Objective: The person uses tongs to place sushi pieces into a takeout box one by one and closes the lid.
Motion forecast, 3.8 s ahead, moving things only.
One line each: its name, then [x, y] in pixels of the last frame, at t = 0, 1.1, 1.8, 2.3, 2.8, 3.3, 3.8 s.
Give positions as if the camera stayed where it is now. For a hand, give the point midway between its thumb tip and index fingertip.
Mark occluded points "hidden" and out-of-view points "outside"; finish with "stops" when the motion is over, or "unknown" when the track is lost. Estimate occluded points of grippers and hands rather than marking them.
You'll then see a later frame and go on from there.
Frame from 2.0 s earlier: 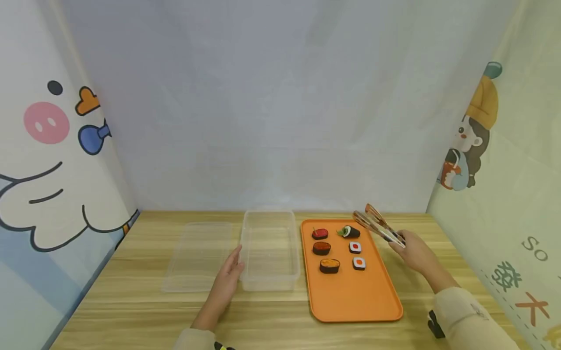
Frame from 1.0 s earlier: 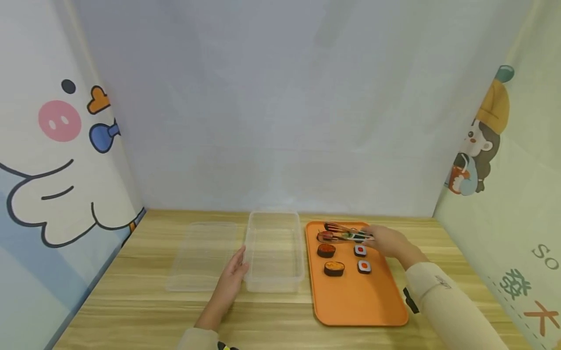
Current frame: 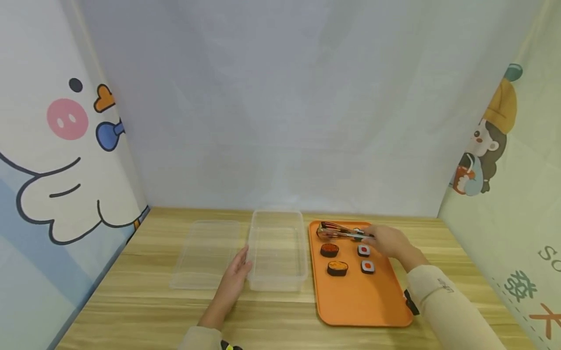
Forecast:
metal tongs: [347, 232] [299, 222] [293, 225] [324, 217] [365, 222] [386, 231] [383, 234]
red-topped sushi with green sprig: [326, 232] [277, 223] [270, 232] stops
right hand: [353, 232] [306, 218] [297, 220] [329, 215] [366, 221] [387, 231] [383, 234]

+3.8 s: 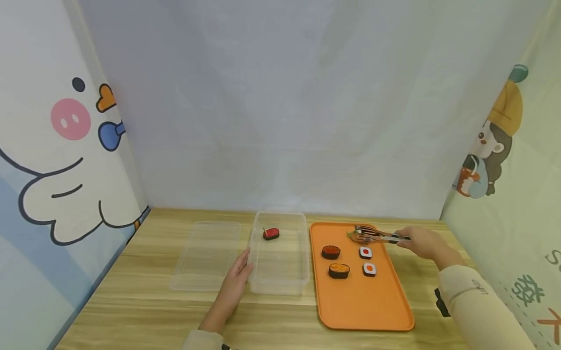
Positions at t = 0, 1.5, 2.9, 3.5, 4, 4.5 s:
metal tongs: [386, 236] [316, 217] [318, 215] [357, 236] [359, 250] [358, 243]
cone-shaped sushi hand roll: [359, 235] [292, 220] [288, 238] stops
right hand: [386, 236] [321, 215] [323, 213] [358, 234] [362, 249] [363, 242]

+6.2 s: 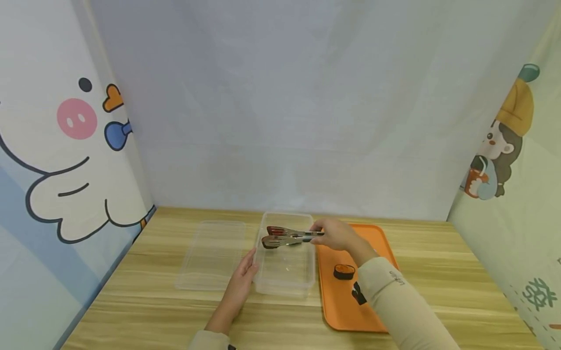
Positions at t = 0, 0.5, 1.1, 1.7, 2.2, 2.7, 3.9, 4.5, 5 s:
metal tongs: [296, 236] [318, 227] [380, 241] [401, 256] [399, 255] [382, 241] [322, 235] [333, 230] [366, 247]
square maki with red center: [371, 254] [371, 254] [371, 254] [371, 254] [368, 251] [351, 237] [294, 236] [301, 251] [301, 251]
right hand: [305, 235] [326, 227] [383, 241] [403, 257] [400, 256] [385, 242] [330, 234] [339, 230] [370, 245]

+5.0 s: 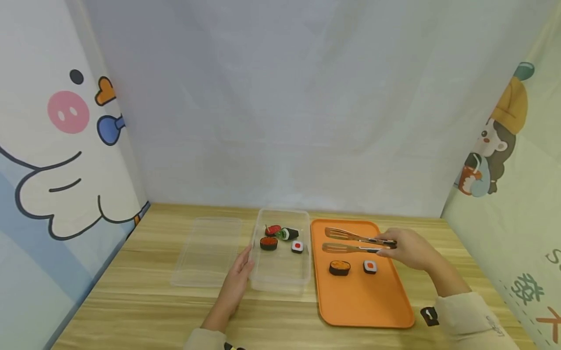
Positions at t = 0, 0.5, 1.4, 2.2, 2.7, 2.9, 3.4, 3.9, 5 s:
metal tongs: [362, 243] [369, 265] [351, 243] [297, 244] [292, 245] [291, 245] [307, 237] [370, 250] [400, 267]
orange-topped gunkan sushi: [339, 267] [340, 267] [320, 243] [270, 246] [267, 248] stops
right hand: [366, 242] [372, 261] [357, 241] [304, 241] [301, 241] [299, 241] [318, 236] [374, 249] [400, 265]

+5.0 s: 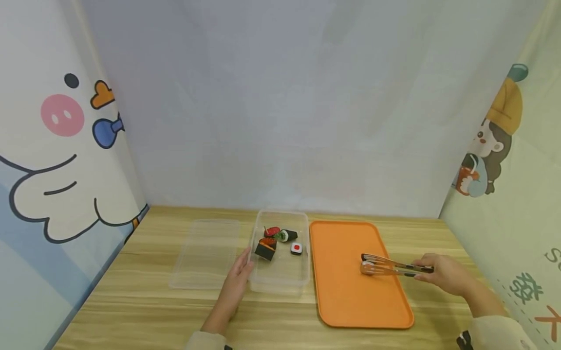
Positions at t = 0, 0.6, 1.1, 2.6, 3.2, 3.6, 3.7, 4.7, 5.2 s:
metal tongs: [399, 267] [369, 247] [331, 240] [348, 239] [382, 243] [395, 244] [396, 245] [409, 251] [411, 257]
square maki with orange center: [367, 266] [335, 247] [299, 237] [278, 269] stops
right hand: [399, 265] [372, 247] [336, 239] [351, 240] [378, 247] [391, 248] [393, 249] [404, 252] [402, 255]

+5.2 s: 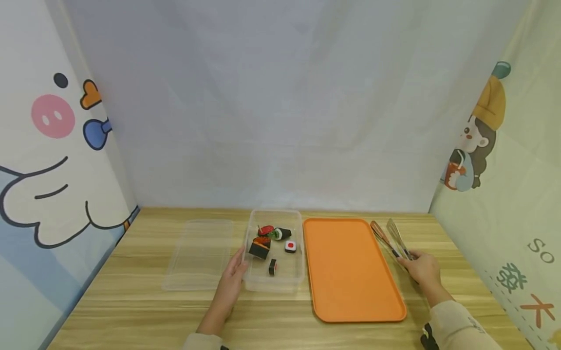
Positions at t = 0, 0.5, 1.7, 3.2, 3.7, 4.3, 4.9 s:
clear plastic lid: [200, 254] [200, 254] [200, 254] [191, 264] [190, 258] [238, 242] [278, 227]
left hand: [243, 249] [244, 249] [179, 243] [169, 252] [170, 244] [211, 230] [245, 221]
right hand: [393, 249] [392, 250] [230, 230] [218, 254] [222, 240] [264, 228] [304, 222]

